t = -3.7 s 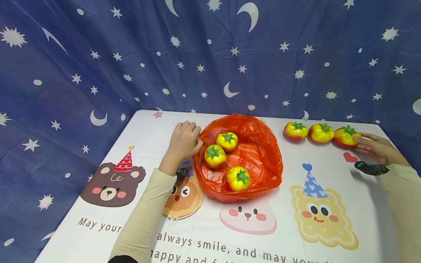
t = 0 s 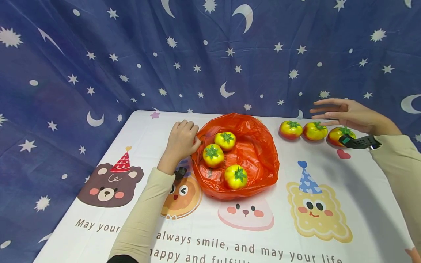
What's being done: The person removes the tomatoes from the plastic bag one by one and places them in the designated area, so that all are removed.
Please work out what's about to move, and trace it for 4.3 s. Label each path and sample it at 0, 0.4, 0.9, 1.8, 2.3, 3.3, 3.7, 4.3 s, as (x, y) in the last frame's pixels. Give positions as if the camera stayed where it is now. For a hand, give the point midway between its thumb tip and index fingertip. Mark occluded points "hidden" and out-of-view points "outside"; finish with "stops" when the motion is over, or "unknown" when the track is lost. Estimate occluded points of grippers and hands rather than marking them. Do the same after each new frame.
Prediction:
right hand: (318, 112) (291, 116) (266, 123) (244, 147) (237, 157) (231, 164) (231, 166) (234, 169)

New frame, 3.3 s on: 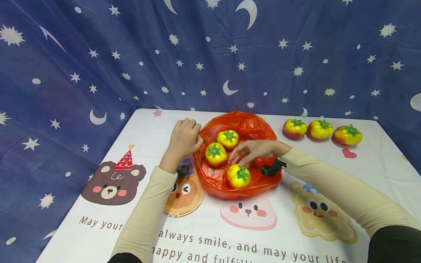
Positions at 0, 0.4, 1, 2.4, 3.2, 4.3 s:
yellow-red tomato: (239, 176) (239, 176) (241, 177) (239, 175) (243, 164) (260, 147)
right hand: (234, 163) (234, 164) (236, 167) (237, 165) (242, 155) (259, 138)

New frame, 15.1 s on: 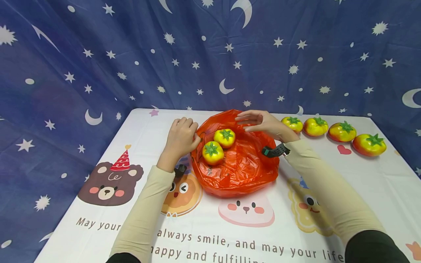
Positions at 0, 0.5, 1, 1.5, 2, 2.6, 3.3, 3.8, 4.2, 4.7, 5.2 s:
right hand: (240, 123) (236, 127) (232, 129) (231, 131) (229, 132) stops

